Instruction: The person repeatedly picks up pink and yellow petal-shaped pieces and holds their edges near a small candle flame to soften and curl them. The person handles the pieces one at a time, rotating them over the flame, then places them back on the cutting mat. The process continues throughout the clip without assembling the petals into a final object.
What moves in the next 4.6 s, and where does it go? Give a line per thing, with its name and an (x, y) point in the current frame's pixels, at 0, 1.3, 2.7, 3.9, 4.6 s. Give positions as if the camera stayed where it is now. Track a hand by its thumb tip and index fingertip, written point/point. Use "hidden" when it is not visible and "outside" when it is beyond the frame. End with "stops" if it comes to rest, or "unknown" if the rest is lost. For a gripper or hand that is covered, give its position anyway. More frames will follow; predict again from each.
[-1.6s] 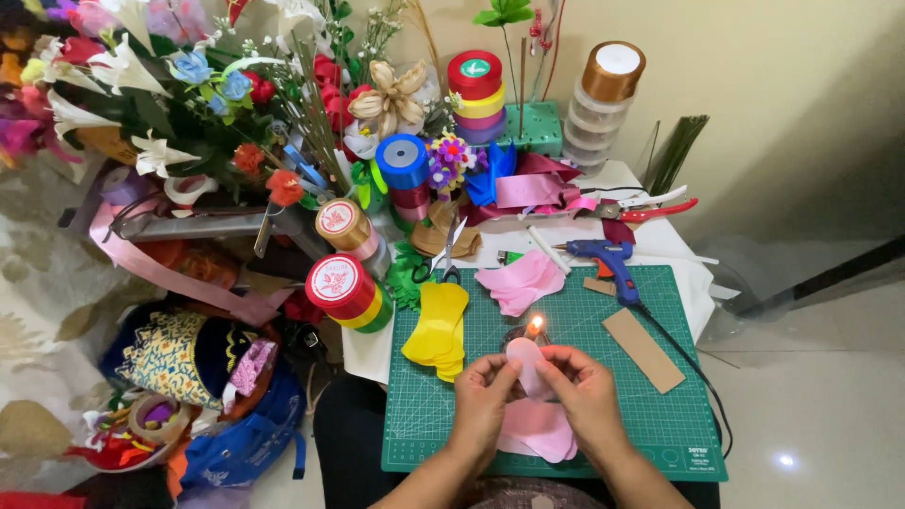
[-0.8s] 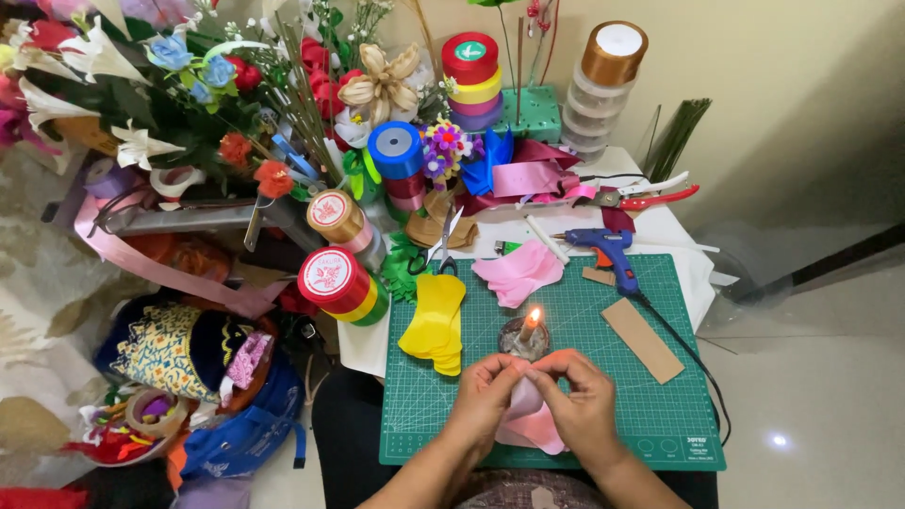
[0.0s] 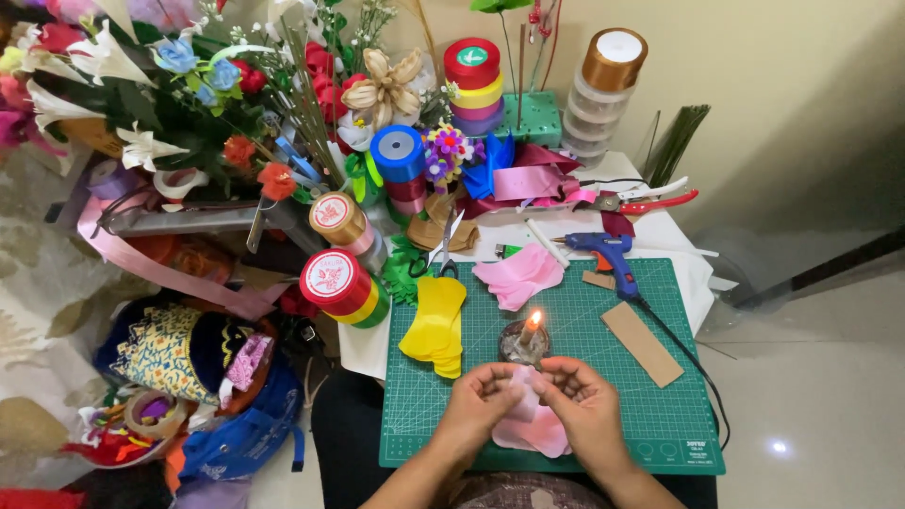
pink fabric petal: (525, 393) (524, 269) hidden hidden hidden
pink fabric petal: hidden (534, 417) (535, 414) (531, 382) (533, 362)
left hand: (524, 389)/(522, 373) (506, 277)/(506, 280) (510, 386)/(510, 382) (523, 376)/(518, 357) (524, 358)/(515, 358)
right hand: (538, 385)/(543, 366) (559, 409)/(556, 399) (550, 410)/(557, 424) (538, 371)/(539, 366) (541, 345)/(537, 347)

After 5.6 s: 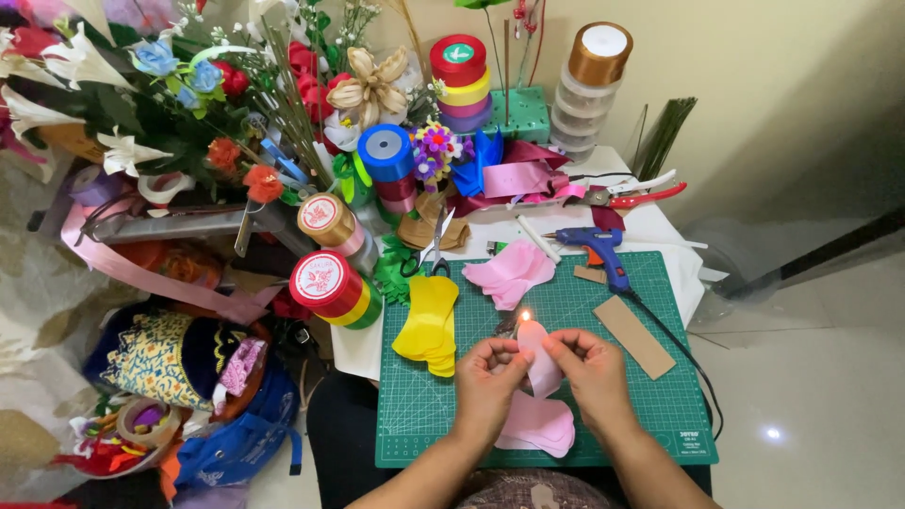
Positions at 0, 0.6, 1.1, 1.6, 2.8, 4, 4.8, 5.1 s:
pink fabric petal: (539, 356) (545, 349) (541, 353) (531, 355) (518, 392) (523, 392) (523, 379) (523, 362)
left hand: (530, 353)/(522, 352) (536, 350)/(530, 345) (533, 354)/(528, 350) (524, 356)/(518, 349) (516, 362)/(519, 366) (513, 409)/(509, 408) (526, 366)/(519, 360) (518, 358)/(512, 360)
right hand: (548, 342)/(547, 342) (554, 332)/(552, 332) (551, 336)/(549, 337) (538, 340)/(537, 340) (524, 367)/(522, 357) (547, 393)/(547, 368) (531, 371)/(530, 369) (528, 351)/(524, 351)

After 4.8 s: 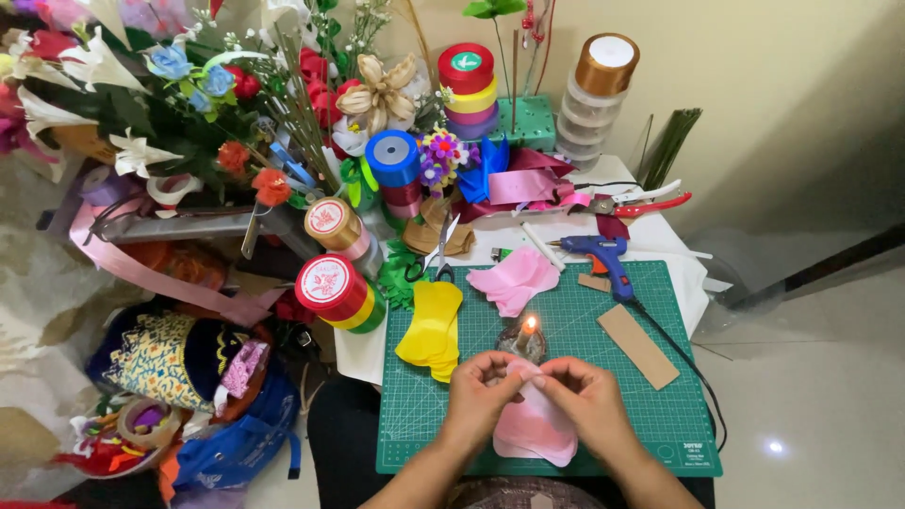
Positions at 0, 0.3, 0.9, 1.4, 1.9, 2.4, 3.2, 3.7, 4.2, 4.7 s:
pink fabric petal: (527, 387) (527, 370) (527, 362) (531, 362) (540, 365) (548, 363) (552, 351) (551, 341) (551, 355) (531, 367)
left hand: (531, 374)/(524, 368) (522, 366)/(516, 368) (520, 356)/(513, 358) (525, 357)/(520, 357) (535, 359)/(526, 362) (541, 356)/(533, 357) (546, 367)/(543, 359) (545, 368)/(542, 360) (542, 367)/(539, 361) (522, 360)/(521, 355)
right hand: (535, 379)/(534, 377) (533, 359)/(529, 359) (532, 347)/(529, 351) (538, 347)/(535, 353) (546, 350)/(544, 354) (556, 347)/(553, 351) (559, 336)/(559, 339) (560, 325)/(560, 328) (559, 340)/(559, 344) (541, 355)/(539, 358)

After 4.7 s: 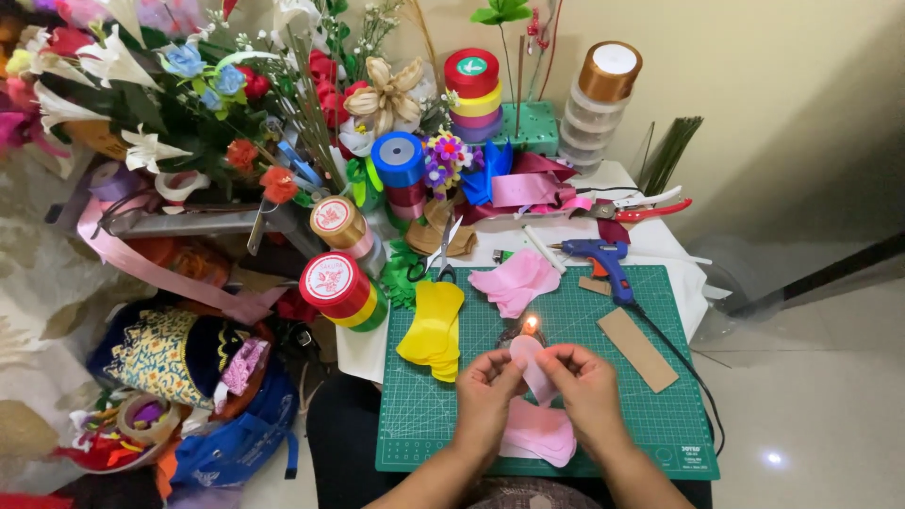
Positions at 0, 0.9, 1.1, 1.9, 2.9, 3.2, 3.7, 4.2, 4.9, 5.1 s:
pink fabric petal: (532, 368) (525, 411) (522, 416) (525, 409) (525, 375) (527, 371) (536, 365) (526, 368) (528, 386) (527, 392)
left hand: (523, 360)/(521, 355) (528, 375)/(526, 386) (526, 379)/(524, 389) (526, 403)/(524, 395) (521, 360)/(524, 365) (523, 354)/(527, 359) (531, 349)/(535, 354) (520, 351)/(523, 357) (525, 361)/(527, 363) (521, 360)/(525, 363)
right hand: (542, 356)/(540, 359) (532, 388)/(532, 386) (529, 395)/(529, 388) (531, 390)/(530, 389) (536, 362)/(535, 363) (537, 355)/(537, 355) (545, 350)/(545, 350) (534, 350)/(533, 350) (530, 363)/(530, 360) (530, 368)/(528, 369)

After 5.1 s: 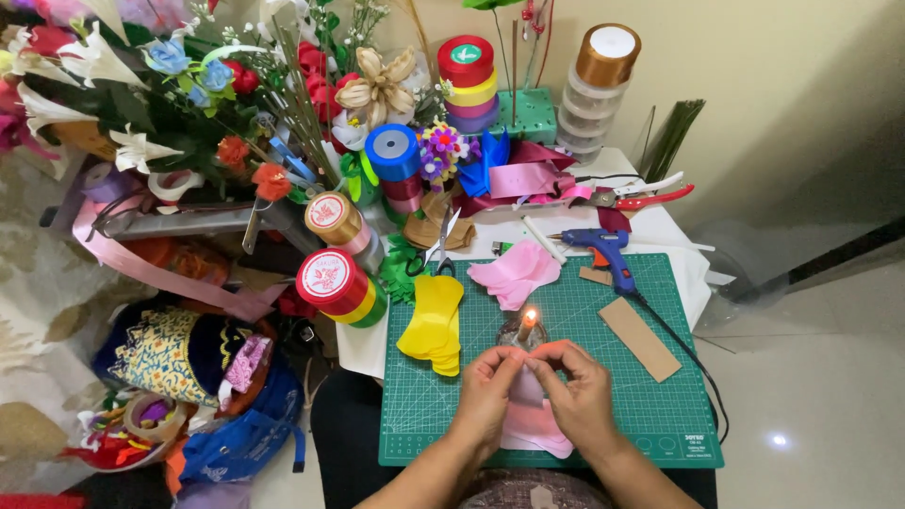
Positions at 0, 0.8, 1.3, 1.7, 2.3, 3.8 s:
pink fabric petal: (527, 385) (532, 393) (462, 321) (514, 265) hidden hidden
pink fabric petal: hidden hidden (537, 415) (537, 415) (525, 410) (518, 395)
left hand: (521, 353)/(526, 356) (526, 409)/(524, 396) (440, 340)/(447, 331) (495, 272)/(495, 275) (449, 355)/(456, 351) (517, 392)/(504, 343)
right hand: (530, 361)/(529, 362) (540, 367)/(545, 350) (558, 382)/(563, 357) (585, 399)/(584, 388) (541, 417)/(538, 394) (537, 391)/(530, 379)

